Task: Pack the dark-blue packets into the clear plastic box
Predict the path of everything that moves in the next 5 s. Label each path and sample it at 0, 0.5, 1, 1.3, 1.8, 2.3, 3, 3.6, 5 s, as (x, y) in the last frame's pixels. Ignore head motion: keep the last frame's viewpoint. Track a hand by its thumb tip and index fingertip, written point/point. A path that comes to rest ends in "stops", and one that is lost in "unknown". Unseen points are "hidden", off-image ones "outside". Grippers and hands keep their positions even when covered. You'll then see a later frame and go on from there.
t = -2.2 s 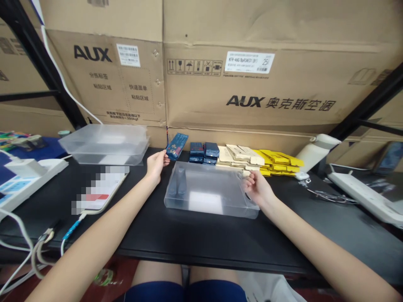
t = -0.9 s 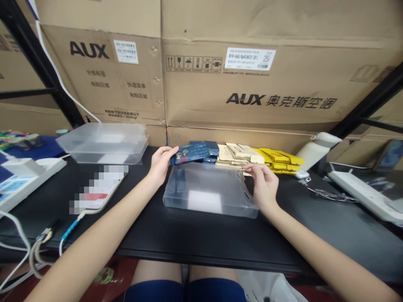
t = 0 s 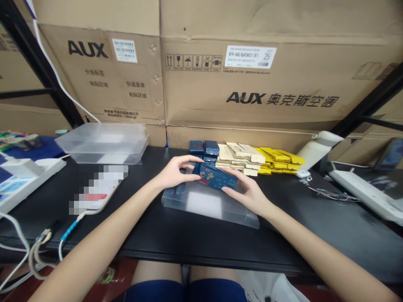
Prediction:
clear plastic box: (210, 198) (211, 201) (210, 196) (201, 185) (188, 182) (188, 181) (187, 180) (187, 181) (197, 188)
dark-blue packet: (216, 177) (220, 176) (225, 176) (236, 166) (242, 172) (244, 178) (240, 180) (237, 177) (227, 179)
left hand: (201, 179)/(204, 162) (201, 179)/(204, 159) (193, 175)/(191, 160) (188, 170)/(184, 159) (178, 165)/(174, 156) (178, 165)/(173, 156) (177, 165)/(173, 156) (177, 165)/(173, 156) (173, 169)/(180, 161)
right hand: (224, 187)/(221, 168) (226, 187)/(222, 170) (231, 180)/(231, 173) (242, 166)/(247, 167) (244, 167)/(247, 165) (240, 174)/(238, 172) (236, 176)/(235, 174) (235, 172)/(234, 171) (227, 183)/(229, 183)

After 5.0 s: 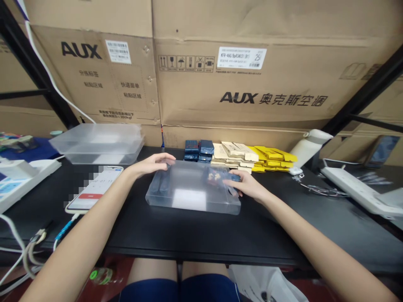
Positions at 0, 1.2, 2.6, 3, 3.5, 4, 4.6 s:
clear plastic box: (193, 187) (197, 185) (205, 190) (210, 195) (215, 203) (216, 205) (217, 206)
dark-blue packet: (221, 178) (211, 180) (214, 183) (210, 191) (207, 192) (206, 194) (188, 195)
left hand: (169, 168)/(175, 161) (172, 171)/(175, 164) (179, 174)/(181, 169) (182, 177)/(185, 171) (186, 181)/(190, 173) stops
right hand: (221, 181)/(224, 182) (224, 180)/(221, 177) (218, 198)/(224, 185) (218, 189)/(225, 188) (212, 193)/(210, 183) (210, 198)/(213, 191) (211, 207)/(197, 194)

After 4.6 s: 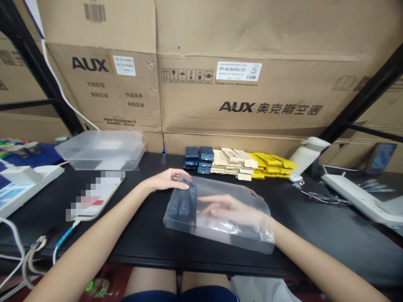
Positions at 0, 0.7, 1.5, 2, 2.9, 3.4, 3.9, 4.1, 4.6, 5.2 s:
clear plastic box: (217, 213) (219, 214) (219, 213) (219, 212) (219, 211) (219, 210) (221, 210) (221, 211) (221, 211) (225, 201)
left hand: (189, 188)/(192, 180) (189, 189)/(191, 181) (189, 189)/(191, 180) (189, 173)/(187, 173) (181, 176)/(188, 162) (180, 170)/(185, 156) (186, 168)/(191, 161) (186, 169)/(190, 162) (184, 167)/(186, 169) (179, 162)/(181, 162)
right hand: (211, 214)/(197, 200) (209, 211)/(195, 202) (209, 209)/(196, 197) (208, 208)/(196, 193) (209, 208)/(196, 195) (209, 208)/(196, 195) (209, 206)/(197, 194) (210, 207)/(198, 194) (210, 208)/(199, 195) (229, 177)/(229, 177)

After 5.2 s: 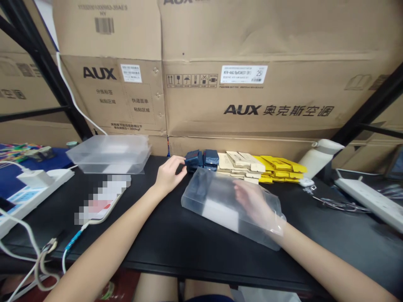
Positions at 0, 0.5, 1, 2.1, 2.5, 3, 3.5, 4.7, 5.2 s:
clear plastic box: (230, 206) (221, 210) (225, 207) (224, 203) (224, 203) (219, 205) (204, 197) (199, 193) (199, 193)
dark-blue packet: (193, 159) (203, 158) (216, 179) (237, 176) (247, 178) (252, 184) (254, 185) (246, 187) (247, 196)
left hand: (183, 166)/(185, 165) (195, 167)/(192, 163) (208, 189)/(212, 179) (190, 161)/(187, 166) (200, 177)/(196, 171) (196, 180)/(194, 173) (186, 175)/(184, 167) (182, 173)/(180, 165) (182, 173)/(179, 166)
right hand: (234, 181)/(234, 181) (220, 190)/(215, 194) (233, 188)/(230, 190) (248, 171)/(248, 172) (254, 167)/(255, 169) (251, 168)/(259, 173) (250, 170)/(255, 170) (249, 176)/(250, 175) (242, 186)/(244, 184)

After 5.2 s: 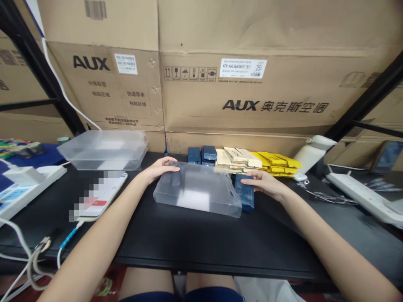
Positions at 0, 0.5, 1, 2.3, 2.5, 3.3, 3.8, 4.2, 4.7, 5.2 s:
dark-blue packet: (245, 191) (249, 183) (243, 187) (232, 186) (229, 185) (224, 185) stops
right hand: (240, 182)/(242, 179) (245, 173)/(246, 173) (239, 180)/(242, 181) (239, 190)/(231, 183) (238, 187)/(231, 180) (237, 186)/(232, 180) (236, 184)/(232, 179) (235, 182)/(233, 179) (233, 181)/(235, 184) (233, 182)/(236, 185)

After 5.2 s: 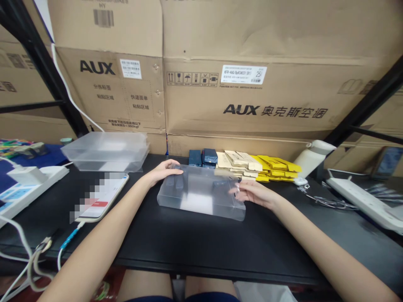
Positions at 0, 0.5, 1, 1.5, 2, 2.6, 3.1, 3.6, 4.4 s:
clear plastic box: (201, 193) (201, 193) (203, 193) (204, 193) (207, 196) (210, 197) stops
dark-blue packet: (221, 188) (221, 189) (220, 189) (219, 189) (215, 189) (213, 189) (212, 188) (208, 188) (208, 188)
left hand: (183, 172)/(180, 166) (183, 172)/(180, 166) (184, 173)/(181, 167) (185, 173)/(181, 168) (187, 175)/(184, 169) (188, 176)/(186, 170) stops
right hand: (233, 185)/(236, 188) (233, 185)/(236, 188) (233, 187)/(234, 192) (234, 187)/(234, 191) (240, 191)/(231, 188) (240, 191)/(233, 191) (228, 185)/(227, 186) (227, 187)/(230, 192) (226, 186)/(225, 180)

